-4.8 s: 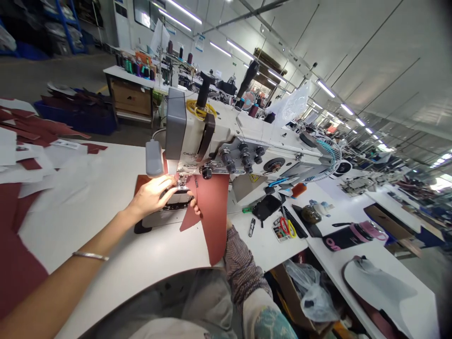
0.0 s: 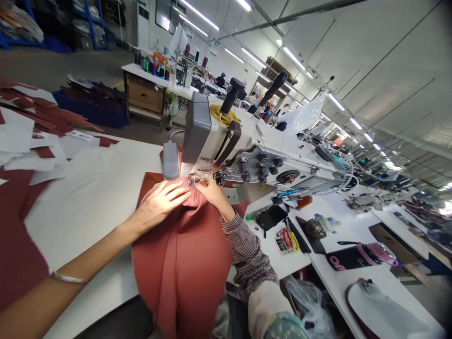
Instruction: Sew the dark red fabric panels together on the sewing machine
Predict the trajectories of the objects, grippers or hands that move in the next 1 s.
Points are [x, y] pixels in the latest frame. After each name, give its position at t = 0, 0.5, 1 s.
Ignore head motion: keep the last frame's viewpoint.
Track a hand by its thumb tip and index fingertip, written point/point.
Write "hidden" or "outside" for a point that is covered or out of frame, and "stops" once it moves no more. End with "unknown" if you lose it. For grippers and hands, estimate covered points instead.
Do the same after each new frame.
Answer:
dark red fabric panel: [184, 256] [183, 254] [192, 252]
right hand: [196, 184]/[197, 187] [194, 183]/[194, 179] unknown

